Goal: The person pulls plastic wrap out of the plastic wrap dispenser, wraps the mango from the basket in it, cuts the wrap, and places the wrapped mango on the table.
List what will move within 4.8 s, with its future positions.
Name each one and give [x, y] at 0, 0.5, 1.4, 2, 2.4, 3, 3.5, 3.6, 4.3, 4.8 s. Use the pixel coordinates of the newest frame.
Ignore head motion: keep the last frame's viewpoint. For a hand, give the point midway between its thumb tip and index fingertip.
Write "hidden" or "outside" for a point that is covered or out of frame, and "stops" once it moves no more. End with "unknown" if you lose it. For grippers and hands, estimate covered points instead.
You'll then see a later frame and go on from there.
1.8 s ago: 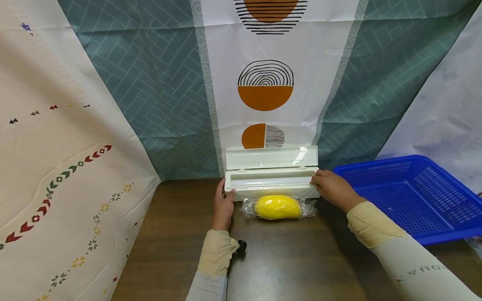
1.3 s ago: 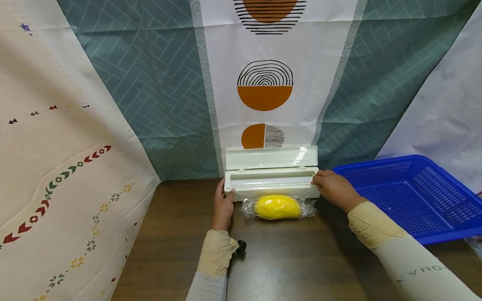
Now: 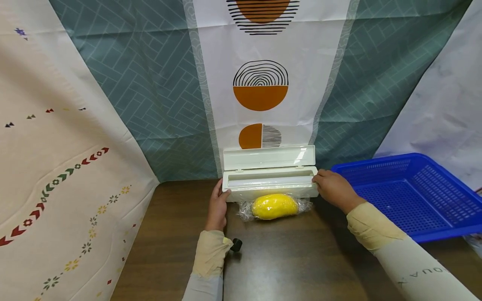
left hand: [223, 184] [221, 184] [247, 187] [267, 207] [266, 207] [267, 206] [267, 206] [267, 207] [270, 211] [269, 216]
right hand: [314, 184] [312, 183] [292, 188] [276, 205] [274, 208] [277, 205] [278, 205] [278, 205] [279, 210] [278, 213]

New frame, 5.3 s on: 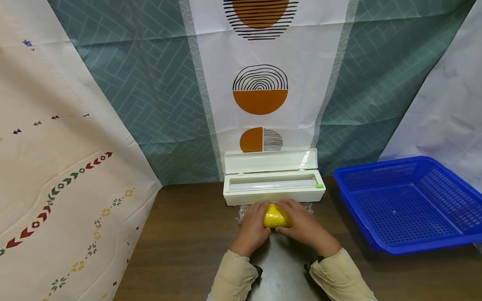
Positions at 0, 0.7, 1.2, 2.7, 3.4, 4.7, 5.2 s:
yellow mango in clear plastic wrap: [275, 216] [277, 220] [278, 227] [276, 227] [273, 223] [275, 220] [276, 220]
left hand: [268, 216] [271, 221] [271, 227] [275, 219] [272, 214] [272, 220] [268, 220]

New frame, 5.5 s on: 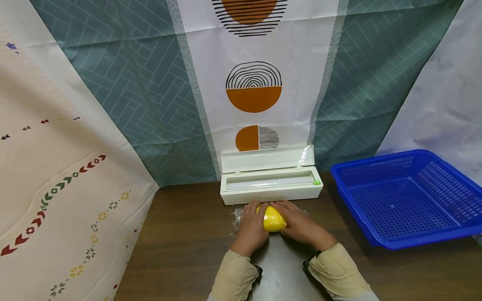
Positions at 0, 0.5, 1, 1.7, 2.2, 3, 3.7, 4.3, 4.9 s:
yellow mango in clear plastic wrap: [273, 218] [273, 218] [272, 215] [275, 216] [278, 216] [282, 214] [284, 213] stops
left hand: [264, 219] [265, 220] [268, 217] [275, 217] [277, 218] stops
right hand: [275, 217] [271, 215] [263, 206] [272, 202] [283, 198] [297, 191] [297, 186] [298, 187] [301, 191]

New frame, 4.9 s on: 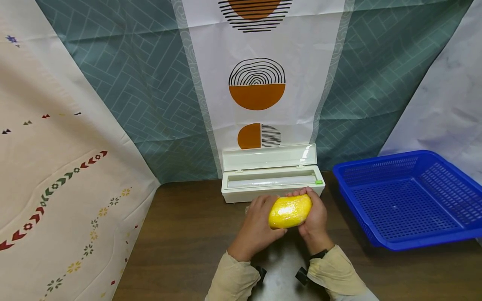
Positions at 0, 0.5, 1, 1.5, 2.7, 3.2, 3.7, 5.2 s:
yellow mango in clear plastic wrap: [288, 212] [287, 211] [282, 208] [280, 207] [275, 208] [273, 210] [275, 208] [271, 210]
left hand: [280, 215] [279, 214] [275, 210] [275, 200] [259, 194] [257, 194] [256, 191] [252, 193]
right hand: [303, 190] [301, 189] [293, 187] [295, 189] [294, 192] [291, 193] [295, 191] [291, 193]

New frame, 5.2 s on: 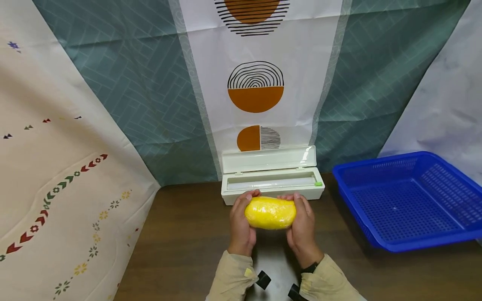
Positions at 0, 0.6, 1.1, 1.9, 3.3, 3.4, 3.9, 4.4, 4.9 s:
yellow mango in clear plastic wrap: [270, 212] [273, 210] [273, 210] [272, 212] [271, 217] [271, 219] [270, 223] [270, 226] hidden
left hand: [252, 195] [253, 192] [261, 197] [266, 214] [263, 219] [263, 220] [263, 225] [264, 228] unknown
right hand: [291, 195] [294, 192] [293, 192] [286, 194] [270, 215] [270, 216] [270, 221] [270, 223] unknown

